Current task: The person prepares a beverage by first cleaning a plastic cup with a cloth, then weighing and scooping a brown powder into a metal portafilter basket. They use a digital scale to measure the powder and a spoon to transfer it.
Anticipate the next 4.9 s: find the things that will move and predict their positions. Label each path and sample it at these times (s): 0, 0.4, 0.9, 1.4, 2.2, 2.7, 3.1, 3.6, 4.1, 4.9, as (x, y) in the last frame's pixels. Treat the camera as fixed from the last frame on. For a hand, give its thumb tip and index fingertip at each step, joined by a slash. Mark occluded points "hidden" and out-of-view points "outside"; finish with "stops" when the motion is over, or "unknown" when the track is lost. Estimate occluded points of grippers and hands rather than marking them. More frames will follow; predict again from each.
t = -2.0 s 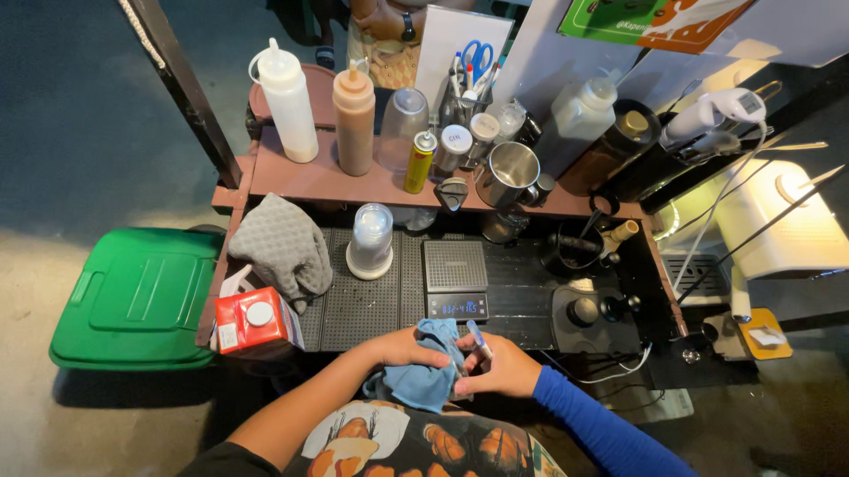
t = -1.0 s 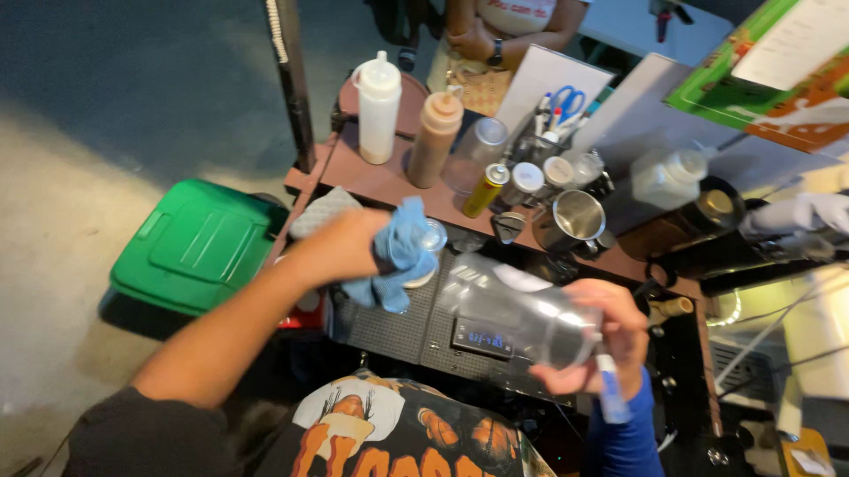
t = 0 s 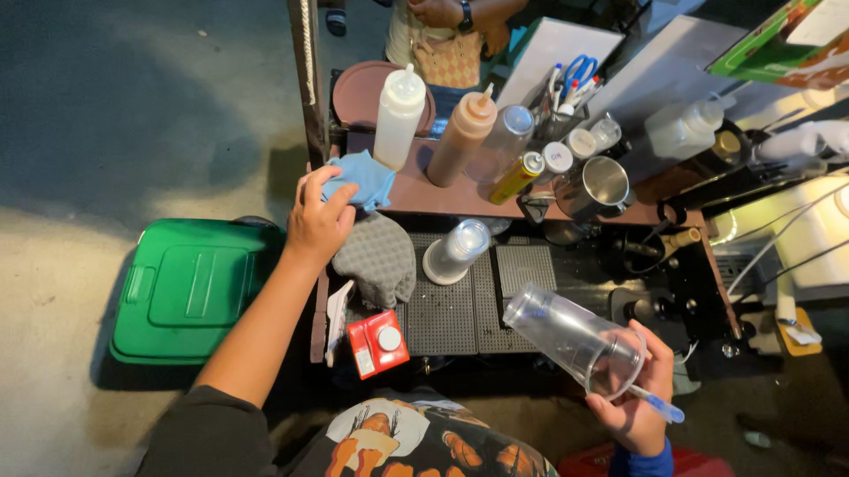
blue cleaning cloth: (359, 179) (364, 208) (438, 203) stops
clear plastic cup: (574, 339) (556, 332) (571, 317) (582, 392) outside outside outside hidden hidden hidden
white and blue marker pen: (655, 403) (642, 395) (660, 363) (609, 416) outside outside (386, 457) outside (465, 426) (694, 271)
left hand: (348, 209)/(355, 193) (358, 218)/(354, 212) (458, 333)/(474, 300) (539, 377)/(512, 340) outside outside outside outside (480, 434)/(463, 420) (618, 255)/(626, 262)
right hand: (589, 398)/(638, 324) (572, 391)/(625, 306) (596, 380)/(636, 295) (731, 354)/(787, 297) outside outside (391, 476)/(355, 476) outside/(344, 476) (483, 425)/(475, 413) (728, 278)/(714, 274)

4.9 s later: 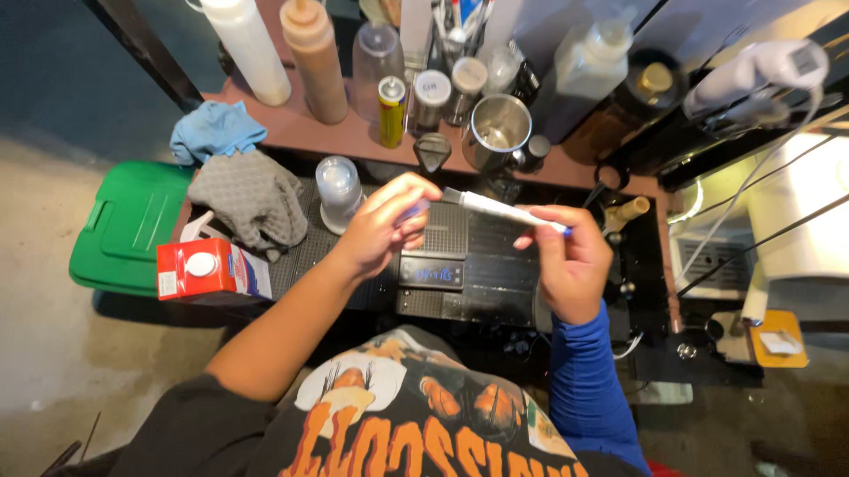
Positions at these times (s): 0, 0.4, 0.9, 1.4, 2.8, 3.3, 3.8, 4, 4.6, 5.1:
white and blue marker pen: (508, 213) (494, 200) (445, 228) (398, 202) hidden hidden hidden hidden hidden hidden
left hand: (416, 194)/(431, 204) (427, 177)/(437, 186) (439, 199)/(424, 219) (391, 178)/(384, 194) (388, 254)/(393, 261) (417, 268)/(418, 275) (436, 232)/(442, 236) (498, 329)/(498, 322) (525, 339)/(537, 323) (489, 315)/(491, 305)
right hand: (547, 224)/(537, 218) (542, 198)/(535, 195) (469, 216)/(456, 231) (406, 177)/(407, 197) (579, 290)/(584, 281) (548, 325)/(531, 312) (542, 254)/(537, 240) (502, 214)/(489, 206) (506, 118)/(485, 123) (498, 111)/(480, 120)

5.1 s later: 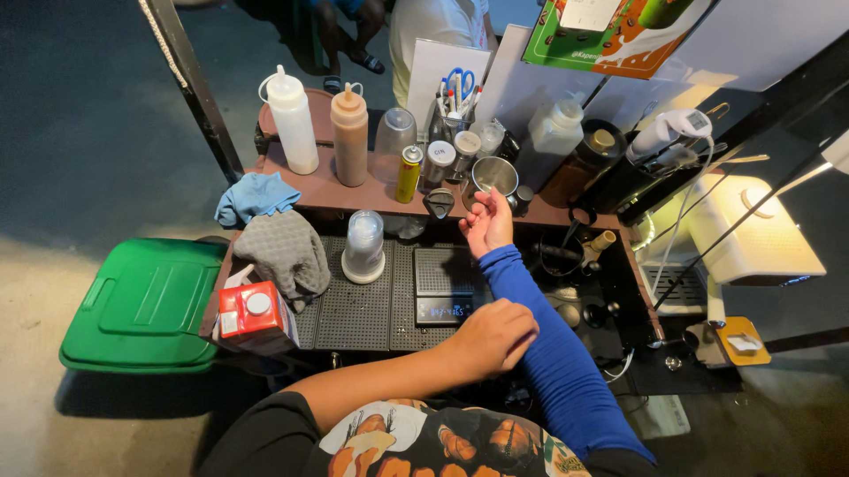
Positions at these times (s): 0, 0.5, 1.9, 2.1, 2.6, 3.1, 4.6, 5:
stack of clear cups with logo stickers: (363, 246) (363, 246) (434, 281) (446, 281) (466, 293) (466, 280) (512, 267) (527, 273)
left hand: (532, 340)/(532, 331) (516, 361)/(517, 350) (420, 354)/(421, 309) (430, 360)/(433, 308) (439, 372)/(446, 323) (426, 362)/(450, 314) (476, 348)/(484, 295) (480, 352)/(490, 301)
right hand: (495, 191)/(480, 198) (479, 205)/(467, 213) (460, 286)/(473, 243) (463, 280)/(475, 237) (519, 249)/(517, 250) (537, 292)/(540, 292) (539, 346)/(538, 334) (511, 345)/(534, 344)

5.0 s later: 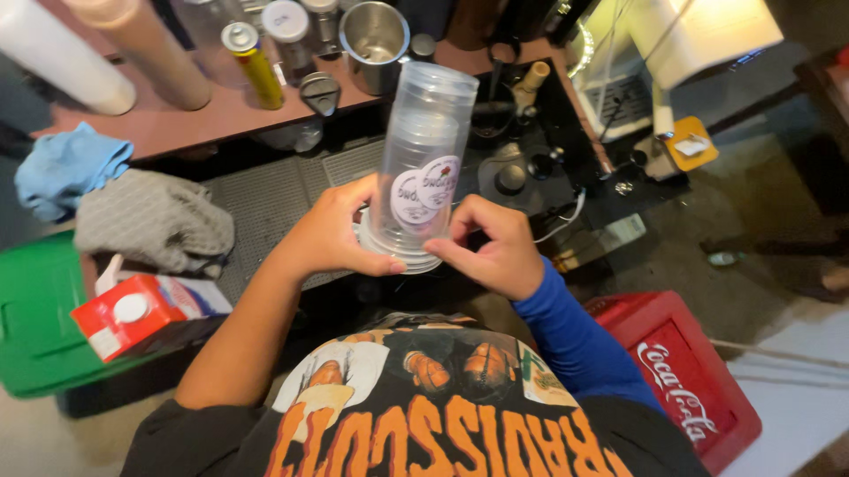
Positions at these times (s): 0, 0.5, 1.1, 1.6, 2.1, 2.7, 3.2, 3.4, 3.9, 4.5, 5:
stack of clear cups with logo stickers: (419, 170) (468, 178) (459, 142) (459, 159) (410, 142) (430, 169) (365, 163) (314, 142) (279, 151) (298, 157) (279, 178)
clear cup with logo sticker: hidden hidden hidden hidden hidden hidden (502, 123) (517, 105) (434, 141) (432, 156) (420, 150)
left hand: (396, 268)/(401, 197) (428, 253)/(452, 193) (421, 243)/(454, 171) (414, 256)/(446, 183) (403, 248)/(392, 174) (377, 230)/(364, 150) (315, 184)/(312, 132) (252, 161)/(258, 129) (207, 169)/(227, 148) (212, 176)/(252, 146) (207, 188)/(241, 158)
right hand: (433, 249)/(460, 240) (467, 248)/(488, 241) (587, 222)/(569, 235) (480, 236)/(493, 229) (585, 167)/(505, 166) (528, 131)/(525, 94) (602, 96)/(572, 74) (581, 96)/(580, 75) (456, 129)/(476, 94) (425, 150)/(448, 87) (499, 91)/(506, 35)

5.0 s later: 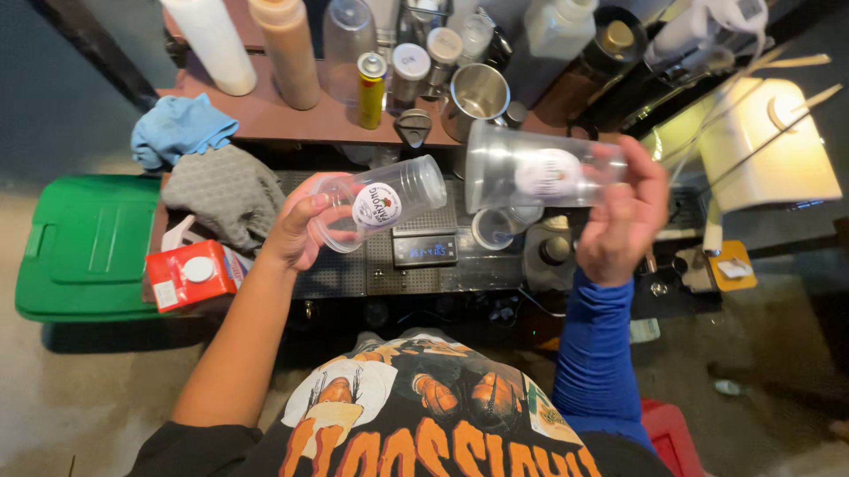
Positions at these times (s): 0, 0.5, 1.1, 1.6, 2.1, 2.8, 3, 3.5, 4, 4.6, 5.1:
stack of clear cups with logo stickers: (378, 204) (350, 202) (386, 202) (393, 207) (413, 156) (391, 194) (360, 211) (351, 243) (411, 235) (465, 200) (422, 184)
clear cup with logo sticker: (544, 170) (431, 200) hidden hidden (423, 199) (423, 199) (423, 199) (425, 209) (431, 231) (483, 205) (464, 199)
left hand: (323, 198)/(348, 178) (289, 204)/(318, 173) (342, 212)/(345, 173) (332, 192)/(386, 173) (352, 159)/(411, 166) (329, 193)/(385, 212) (307, 212)/(341, 213) (307, 242)/(323, 219) (388, 284)/(361, 224) (415, 213)/(396, 138) (401, 203)/(380, 133)
right hand: (606, 185)/(620, 142) (429, 190)/(438, 161) (448, 198)/(453, 191) (493, 278)/(494, 274) (470, 361)/(470, 359) (451, 217)/(462, 188) (407, 220)/(443, 164) (447, 212)/(471, 173) (462, 220)/(462, 182) (496, 242)/(518, 187) (488, 237)/(514, 187)

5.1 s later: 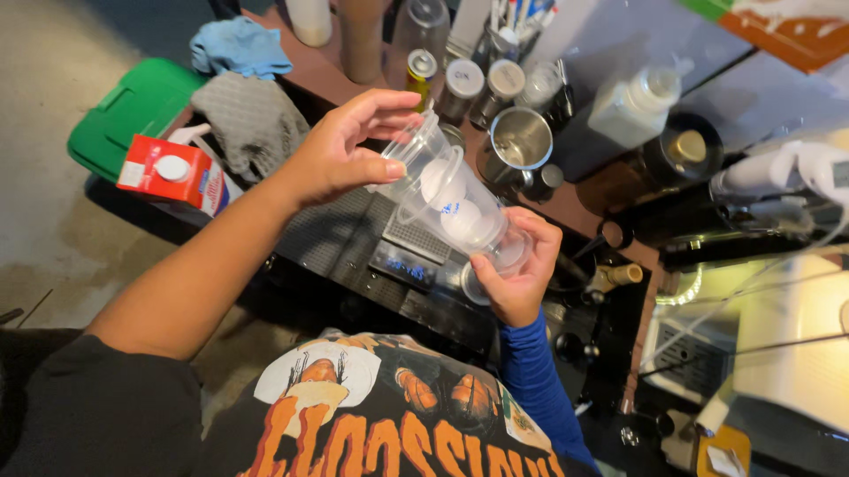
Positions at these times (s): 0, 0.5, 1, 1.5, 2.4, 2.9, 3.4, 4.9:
stack of clear cups with logo stickers: (431, 172) (331, 140) (315, 126) (325, 119) (332, 141) (335, 151) (332, 146) (611, 281)
clear cup with logo sticker: (467, 212) (382, 178) (366, 168) (378, 155) (388, 161) (387, 167) (395, 167) (561, 352)
left hand: (398, 175)/(414, 104) (285, 109)/(302, 41) (250, 76)/(279, 31) (264, 99)/(297, 29) (278, 128)/(296, 77) (294, 145)/(288, 94) (282, 130)/(302, 93) (631, 227)/(630, 238)
right hand: (473, 260)/(521, 223) (387, 221)/(435, 183) (367, 213)/(415, 177) (380, 206)/(432, 154) (400, 188)/(427, 145) (405, 191)/(427, 150) (411, 191)/(433, 151) (521, 362)/(581, 375)

